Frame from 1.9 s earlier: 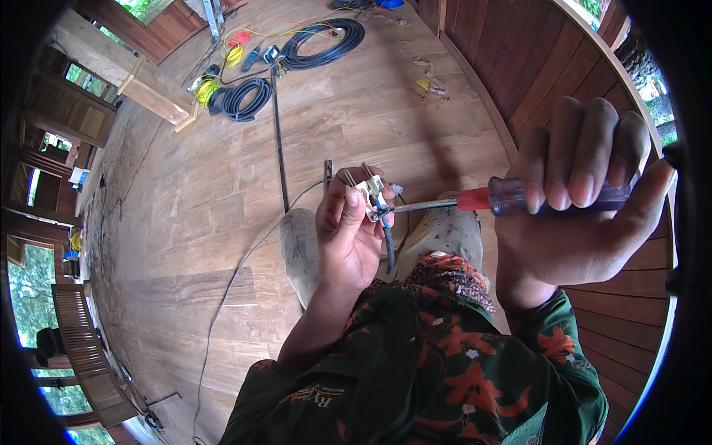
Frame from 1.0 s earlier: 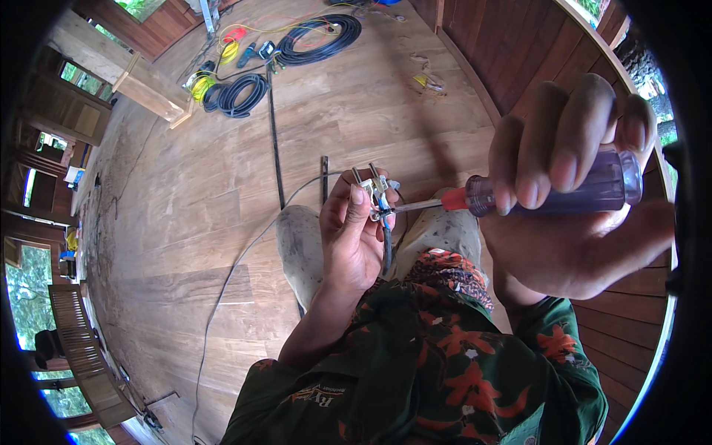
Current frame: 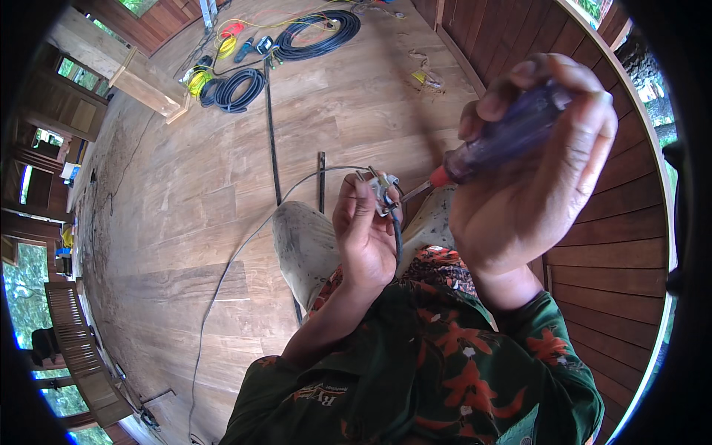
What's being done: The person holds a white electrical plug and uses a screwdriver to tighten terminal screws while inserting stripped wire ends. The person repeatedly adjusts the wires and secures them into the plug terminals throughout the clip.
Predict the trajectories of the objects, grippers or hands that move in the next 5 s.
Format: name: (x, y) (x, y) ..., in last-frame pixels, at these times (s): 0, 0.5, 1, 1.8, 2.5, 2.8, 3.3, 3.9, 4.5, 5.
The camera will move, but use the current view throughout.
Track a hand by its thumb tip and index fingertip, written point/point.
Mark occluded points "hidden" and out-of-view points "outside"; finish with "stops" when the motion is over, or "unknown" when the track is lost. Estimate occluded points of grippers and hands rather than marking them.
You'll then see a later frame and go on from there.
opened white electrical plug with dark cord: (383, 194) (364, 214) (360, 217) (369, 222) (400, 198) (403, 197) (411, 191) (404, 189) (388, 215) (392, 220)
screwdriver with translucent purple handle and red collar: (459, 167) (470, 183) (436, 202) (384, 234) (430, 175) (424, 193) (435, 194) (438, 176) (404, 225) (392, 234)
left hand: (352, 182)/(372, 177) (337, 189)/(367, 195) (329, 185)/(365, 197) (342, 188)/(368, 207) (375, 178)/(393, 193) (377, 176)/(398, 190) (393, 172)/(413, 189) (383, 168)/(402, 186) (365, 186)/(385, 201) (371, 188)/(393, 208)
right hand: (593, 117)/(546, 56) (633, 150)/(591, 79) (615, 155)/(563, 82) (584, 176)/(494, 120) (499, 111)/(466, 73) (509, 152)/(464, 110) (524, 146)/(477, 119) (503, 116)/(472, 78) (556, 192)/(499, 171) (569, 176)/(494, 204)

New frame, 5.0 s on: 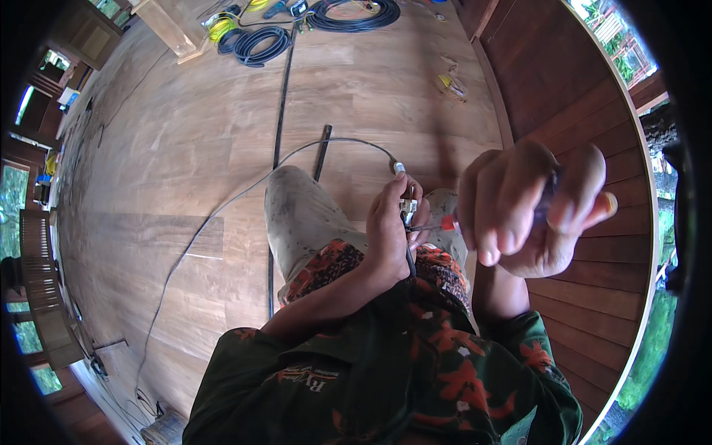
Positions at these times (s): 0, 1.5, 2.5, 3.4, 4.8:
opened white electrical plug with dark cord: (408, 209) (418, 187) (389, 205) stops
screwdriver with translucent purple handle and red collar: (455, 220) (476, 176) (438, 201) (460, 204) (477, 198)
left hand: (395, 172)/(413, 197) (398, 162)/(414, 179) (372, 168)/(393, 191) (371, 167)/(394, 190) (394, 173)/(400, 190)
right hand: (615, 211)/(568, 216) (549, 138)/(545, 99) (550, 210)/(517, 88) (528, 237)/(536, 106) (593, 212)/(579, 94)

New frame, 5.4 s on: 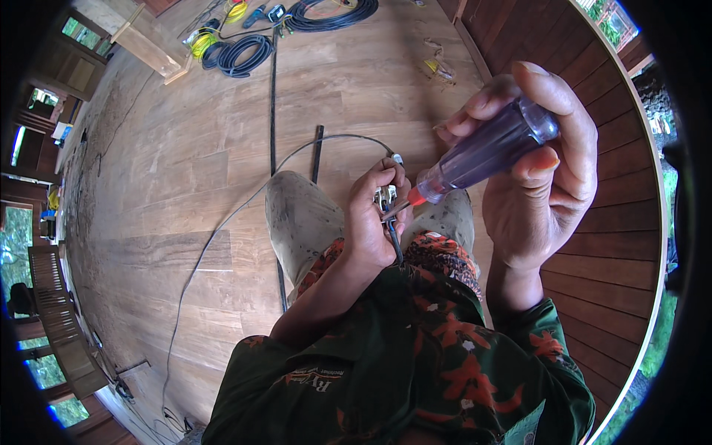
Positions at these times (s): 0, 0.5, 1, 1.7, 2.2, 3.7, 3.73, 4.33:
opened white electrical plug with dark cord: (386, 199) (383, 203) (391, 204) (389, 208) (363, 217) (412, 268) stops
screwdriver with translucent purple handle and red collar: (434, 185) (445, 181) (465, 174) (467, 180) (449, 214) (463, 296) (463, 295) (476, 282)
left hand: (384, 167)/(394, 182) (374, 162)/(393, 190) (383, 166)/(395, 185) (383, 171)/(387, 188) (359, 177)/(370, 202) (415, 234)/(413, 259) (416, 233)/(413, 258) (409, 228)/(410, 252)
right hand: (558, 172)/(517, 51) (584, 179)/(543, 49) (596, 150)/(563, 58) (582, 141)/(563, 66) (492, 200)/(505, 182) (499, 315)/(468, 292) (498, 317)/(469, 292) (491, 295)/(482, 273)

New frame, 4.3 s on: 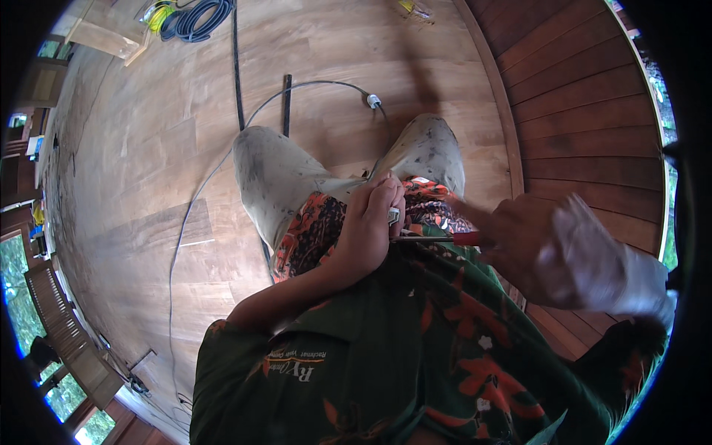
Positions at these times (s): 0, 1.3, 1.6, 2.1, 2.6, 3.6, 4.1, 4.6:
opened white electrical plug with dark cord: (393, 216) (382, 214) (380, 213) (382, 215) (383, 214) (377, 211) (363, 201) (371, 201)
screwdriver with translucent purple handle and red collar: (476, 238) (430, 228) (434, 232) (434, 231) (428, 228) (424, 224) (457, 199) (461, 207)
left hand: (390, 174)/(395, 203) (382, 174)/(387, 200) (379, 173)/(385, 199) (384, 174)/(388, 202) (382, 172)/(387, 197) (371, 166)/(384, 191) (352, 158)/(375, 176) (364, 160)/(383, 182)
right hand: (495, 255)/(482, 226) (487, 235)/(487, 208) (501, 258)/(498, 227) (497, 257)/(482, 234) (499, 249)/(486, 219) (479, 223)/(482, 204) (482, 213)/(492, 192) (488, 223)/(498, 201)

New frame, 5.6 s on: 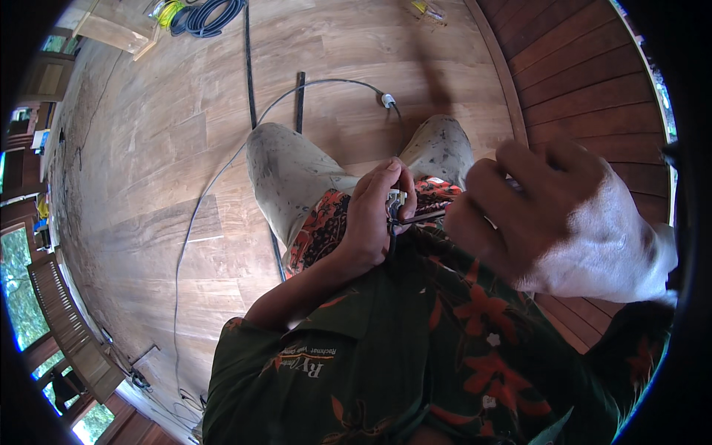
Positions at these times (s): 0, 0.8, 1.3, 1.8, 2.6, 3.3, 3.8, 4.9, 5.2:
opened white electrical plug with dark cord: (395, 204) (393, 208) (390, 203) (388, 204) (383, 200) (381, 195) stops
screwdriver with translucent purple handle and red collar: (447, 211) (472, 228) (459, 214) (464, 224) (475, 205) (459, 202) (390, 171) (393, 180) (400, 173)
left hand: (392, 162)/(407, 184) (391, 167)/(395, 189) (384, 163)/(391, 185) (382, 165)/(389, 187) (376, 162)/(383, 181) (380, 159)/(385, 179) (380, 164)/(382, 179) (387, 166)/(390, 180) (383, 167)/(397, 178)
right hand: (497, 218)/(490, 195) (497, 239)/(470, 221) (488, 223)/(466, 193) (485, 241)/(477, 215) (500, 217)/(498, 183) (469, 216)/(474, 167) (436, 140)/(453, 46) (483, 116)/(408, 51) (506, 111)/(429, 31)

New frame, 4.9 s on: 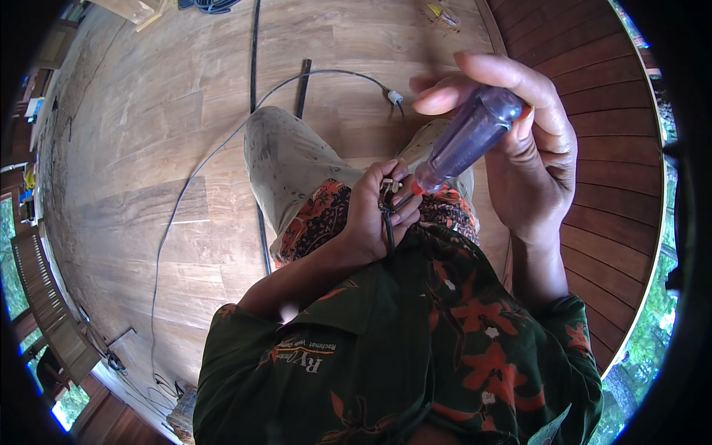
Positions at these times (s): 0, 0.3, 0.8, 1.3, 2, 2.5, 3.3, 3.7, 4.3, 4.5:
opened white electrical plug with dark cord: (388, 190) (387, 188) (377, 178) (374, 177) (381, 189) (378, 187) (372, 189) (381, 175) stops
screwdriver with translucent purple handle and red collar: (429, 176) (438, 170) (549, 189) (414, 190) (421, 198) (423, 196) (423, 203) (434, 187) (437, 188) (439, 192)
left hand: (394, 162)/(397, 177) (391, 163)/(404, 176) (371, 144)/(382, 158) (362, 144)/(381, 150) (371, 153)/(387, 166) (365, 153)/(383, 163) (357, 152)/(376, 159) (360, 155)/(386, 146) (378, 177)/(391, 140) (372, 177)/(384, 138)
right hand: (530, 127)/(457, 51) (553, 127)/(480, 36) (656, 164)/(612, 67) (400, 200)/(397, 184) (406, 207)/(402, 195) (397, 206)/(397, 189) (401, 205)/(393, 194) (405, 189)/(404, 180) (403, 195)/(409, 181) (409, 193)/(407, 184)

